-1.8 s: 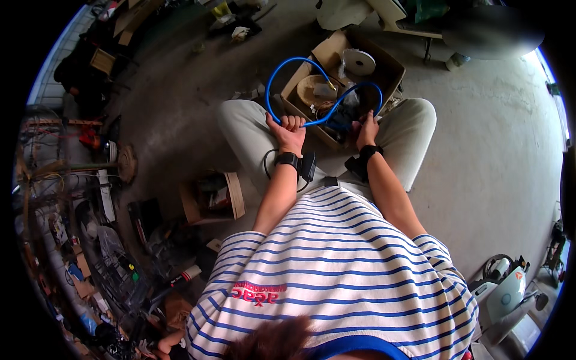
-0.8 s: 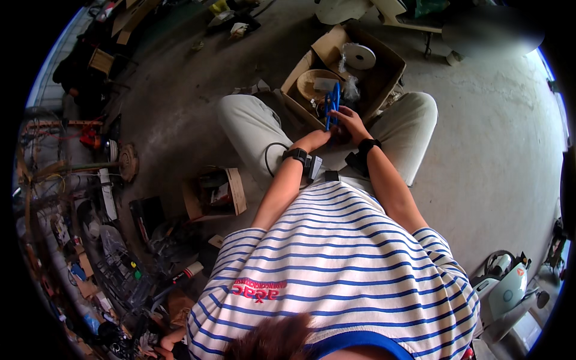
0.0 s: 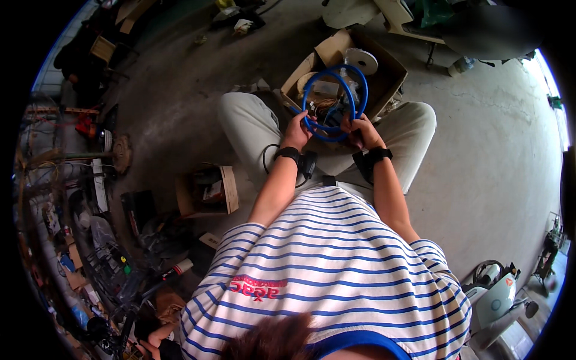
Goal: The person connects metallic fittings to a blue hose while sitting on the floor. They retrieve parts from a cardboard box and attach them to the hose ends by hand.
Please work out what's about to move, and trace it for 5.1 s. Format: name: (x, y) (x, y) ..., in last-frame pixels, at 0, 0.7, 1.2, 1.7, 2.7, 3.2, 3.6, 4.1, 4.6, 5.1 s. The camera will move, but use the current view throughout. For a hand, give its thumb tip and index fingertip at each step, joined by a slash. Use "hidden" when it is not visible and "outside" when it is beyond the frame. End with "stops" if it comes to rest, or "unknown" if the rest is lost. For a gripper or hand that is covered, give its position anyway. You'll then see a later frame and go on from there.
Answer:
blue hose with brass end fittings: (334, 103) (334, 101) (335, 104) (335, 108) (331, 120) stops
left hand: (305, 111)/(306, 113) (300, 108)/(299, 112) (290, 102)/(303, 113) (307, 108)/(313, 110) (326, 120)/(327, 121) (327, 121)/(326, 120) (325, 121)/(326, 121) (326, 122)/(326, 122) (326, 123)/(325, 125) (329, 124)/(329, 122)
right hand: (351, 126)/(350, 125) (354, 116)/(355, 115) (357, 117)/(357, 118) (358, 119)/(355, 120) (341, 109)/(337, 116) (338, 110)/(337, 118) (344, 108)/(341, 115) (338, 110)/(336, 119) (337, 112)/(337, 122) (332, 115)/(334, 124)

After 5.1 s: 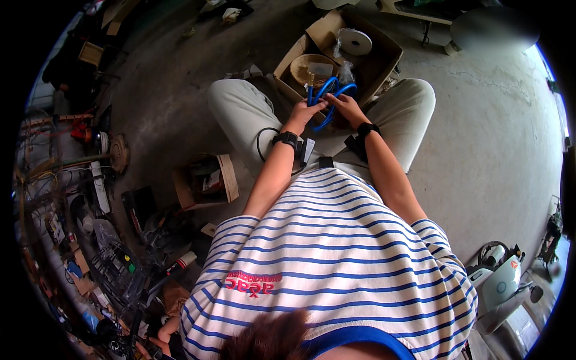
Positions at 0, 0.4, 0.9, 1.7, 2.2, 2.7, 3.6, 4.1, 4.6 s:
blue hose with brass end fittings: (328, 99) (325, 102) (327, 102) (328, 105) (325, 106) (323, 104) (327, 112) (327, 108) (332, 107)
dark red cloth: (340, 120) (340, 118) (340, 118) (341, 119) (341, 119) (341, 119) (339, 116) (339, 113) (343, 106)
left hand: (324, 104)/(324, 102) (321, 101)/(320, 104) (321, 102)/(320, 106) (322, 102)/(324, 107) (317, 99)/(321, 103) (312, 94)/(319, 103) (323, 102)/(329, 118) (328, 100)/(329, 114) (334, 111)/(334, 120)
right hand: (327, 94)/(329, 104) (331, 92)/(331, 103) (331, 91)/(333, 102) (331, 94)/(330, 103) (334, 93)/(333, 101) (329, 99)/(328, 101) (332, 90)/(327, 89) (338, 88)/(333, 84) (346, 85)/(343, 80)

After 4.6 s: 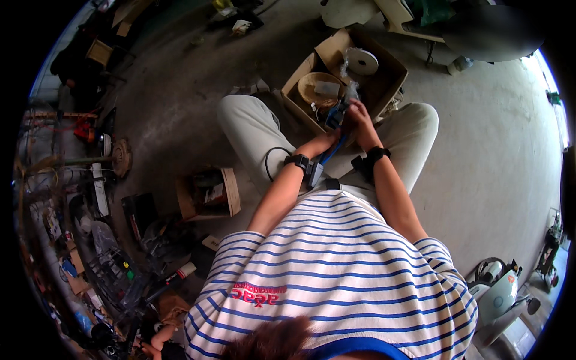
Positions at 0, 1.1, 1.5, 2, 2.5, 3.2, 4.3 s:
blue hose with brass end fittings: (338, 129) (341, 131) (339, 129) (334, 139) (333, 142) (338, 131) (335, 132)
dark red cloth: (349, 129) (352, 121) (353, 129) hidden hidden (353, 129) (344, 141)
right hand: (353, 108)/(351, 103) (362, 108)/(351, 109) (365, 107)/(367, 104) (339, 114)/(334, 107) (337, 122)/(341, 106) (358, 114)/(359, 107) (349, 122)/(351, 114)

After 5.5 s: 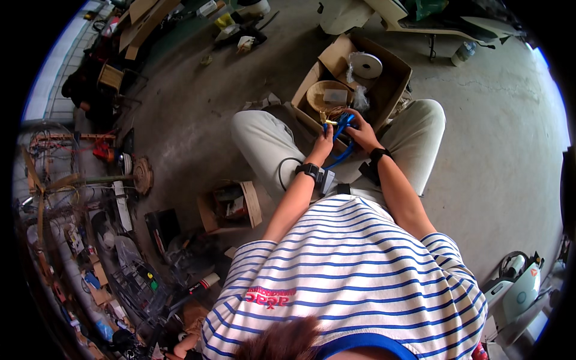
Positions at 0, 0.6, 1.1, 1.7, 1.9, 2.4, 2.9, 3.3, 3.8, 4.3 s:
blue hose with brass end fittings: (339, 136) (344, 126) (350, 131) (344, 131) stops
left hand: (330, 125)/(331, 129) (339, 129)/(324, 114) (485, 311)/(497, 274) (454, 300)/(486, 260) (392, 289)/(432, 263) (303, 112)/(324, 79) (320, 114)/(326, 83) (322, 132)/(316, 121) (323, 133)/(324, 130) (329, 137)/(327, 133)
right hand: (344, 127)/(347, 114) (341, 124)/(342, 124) (351, 118)/(352, 122) (349, 117)/(351, 120) (348, 119)/(348, 121) (349, 117)/(350, 120) (347, 119)/(349, 121) (342, 124)/(343, 122) (340, 128)/(340, 127) (340, 131)/(339, 129)

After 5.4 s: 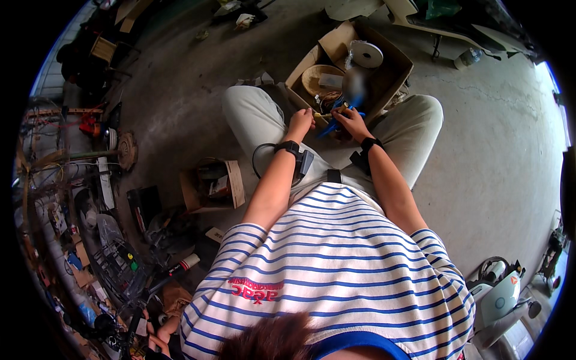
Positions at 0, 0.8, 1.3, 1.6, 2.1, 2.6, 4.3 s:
blue hose with brass end fittings: (338, 120) (340, 120) (340, 119) (341, 119) (342, 112) (332, 111) outside
dark red cloth: (343, 134) (344, 134) (344, 135) (345, 136) (339, 134) (335, 127) outside
left hand: (312, 109)/(314, 118) (309, 118)/(313, 113) (317, 119)/(316, 118) (317, 118)/(315, 119) (326, 131)/(325, 124) (331, 124)/(331, 122) outside
right hand: (334, 114)/(335, 112) (336, 112)/(336, 111) (333, 115)/(334, 115) (334, 115)/(337, 114) (329, 122)/(329, 118) (336, 119)/(337, 102) (270, 123)/(239, 127)

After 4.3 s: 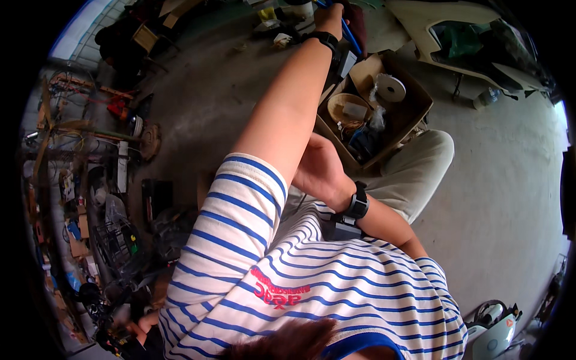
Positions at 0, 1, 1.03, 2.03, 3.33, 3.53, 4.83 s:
blue hose with brass end fittings: (342, 22) (331, 10) (334, 11) (342, 50) (352, 144) (353, 140) (357, 140)
dark red cloth: (356, 25) (349, 17) (352, 18) (349, 63) (361, 164) (361, 160) (372, 151)
left hand: (341, 5)/(343, 13) outside/(335, 4) outside/(333, 4) (343, 49)/(343, 53) (348, 153)/(355, 138) (350, 155)/(354, 140) (337, 131)/(342, 138)
right hand: (297, 132)/(270, 130) (268, 172)/(251, 182) (267, 170)/(250, 177) (393, 110)/(384, 104) (354, 143)/(354, 146) (352, 149)/(355, 151) (369, 135)/(375, 143)

